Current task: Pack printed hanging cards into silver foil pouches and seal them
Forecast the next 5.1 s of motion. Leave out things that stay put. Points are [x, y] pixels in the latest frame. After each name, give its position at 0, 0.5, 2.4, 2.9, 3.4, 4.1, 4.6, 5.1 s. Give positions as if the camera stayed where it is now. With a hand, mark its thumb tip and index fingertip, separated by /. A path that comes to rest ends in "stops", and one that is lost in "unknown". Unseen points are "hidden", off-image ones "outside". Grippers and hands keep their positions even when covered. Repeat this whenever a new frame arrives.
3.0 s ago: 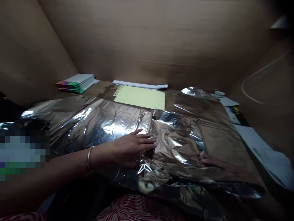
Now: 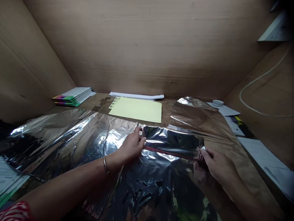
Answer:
folded silver foil sheet: [172, 142] [172, 142] [165, 140] [163, 170] [161, 175] [164, 162] [162, 157] [161, 154]
left hand: [145, 138]/[144, 130] [174, 149]/[177, 137] [170, 192]/[168, 188] [143, 170]/[154, 158] [149, 181]/[154, 183] [148, 165]/[145, 165] [153, 175]/[162, 161] [155, 168]/[158, 160]
right hand: [201, 150]/[200, 155] [201, 149]/[200, 156] [199, 155]/[181, 158] [172, 176]/[176, 172] [184, 196]/[169, 178] [176, 174]/[179, 186] [175, 175]/[164, 162] [173, 170]/[167, 155]

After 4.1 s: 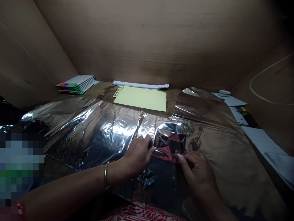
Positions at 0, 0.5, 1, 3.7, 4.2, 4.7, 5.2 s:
folded silver foil sheet: [169, 146] [167, 142] [166, 139] hidden [188, 149] [178, 156] [171, 166]
white printed card sleeve with rainbow stripe: hidden hidden hidden [32, 148] [149, 158] [151, 164] [150, 166]
left hand: [154, 148]/[151, 149] [158, 156]/[167, 145] [160, 151]/[163, 144] outside [139, 185]/[146, 150] [148, 194]/[153, 144] [149, 198]/[155, 146]
right hand: [180, 156]/[183, 166] [178, 158]/[168, 146] [177, 154]/[171, 140] unknown

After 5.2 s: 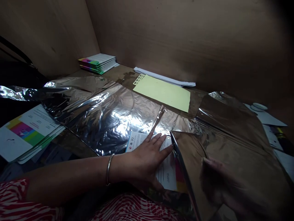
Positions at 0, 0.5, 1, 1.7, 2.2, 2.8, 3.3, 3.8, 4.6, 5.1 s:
folded silver foil sheet: [193, 172] [188, 174] [189, 167] hidden hidden [231, 192] [230, 192] [207, 182] [209, 177] [210, 170]
white printed card sleeve with rainbow stripe: [161, 163] [162, 161] [164, 159] [168, 160] [172, 154] [173, 153] [172, 153] [172, 156] [174, 159] [179, 162]
right hand: [204, 163]/[206, 163] [197, 167]/[200, 169] [200, 165]/[201, 164] unknown

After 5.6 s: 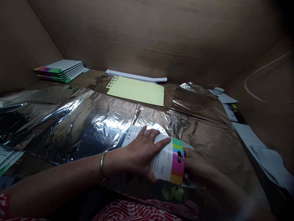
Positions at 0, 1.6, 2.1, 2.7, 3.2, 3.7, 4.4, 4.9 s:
white printed card sleeve with rainbow stripe: [158, 155] [163, 151] [161, 146] [162, 145] [158, 137] [156, 137] [156, 134] [153, 140]
left hand: [156, 184]/[170, 139] [150, 165]/[173, 145] [169, 159]/[165, 136] [161, 150]/[160, 149] [157, 151]/[158, 149] [153, 150]/[156, 149] [154, 150]/[158, 147] [142, 128]/[146, 123]

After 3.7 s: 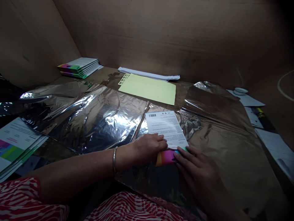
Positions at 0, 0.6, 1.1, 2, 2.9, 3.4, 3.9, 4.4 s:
white printed card sleeve with rainbow stripe: [166, 136] [166, 133] [162, 139] [162, 128] stops
yellow sticker sheet: [149, 89] [149, 89] [149, 89] [150, 86] [150, 71] [152, 72] [146, 82] [146, 82]
left hand: [162, 149]/[165, 149] [163, 149]/[168, 147] [152, 125]/[155, 121] [135, 80]/[130, 80] [125, 79]/[130, 78] [143, 87]/[145, 88] [145, 91]/[145, 90] [145, 92]/[146, 92]
right hand: [182, 163]/[174, 153] [176, 153]/[169, 146] [176, 129]/[171, 126] [154, 102]/[154, 97] [162, 93]/[164, 88] [159, 90]/[159, 89] [152, 91]/[153, 91] [150, 91]/[150, 90]

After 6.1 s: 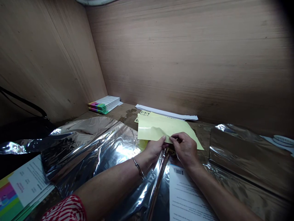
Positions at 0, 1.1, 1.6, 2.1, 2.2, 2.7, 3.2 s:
white printed card sleeve with rainbow stripe: [191, 196] [191, 196] [198, 214] [199, 212] stops
left hand: [166, 135]/[166, 138] [164, 130]/[162, 131] outside outside outside outside outside
right hand: [172, 137]/[171, 138] [193, 152]/[194, 155] outside outside outside outside outside

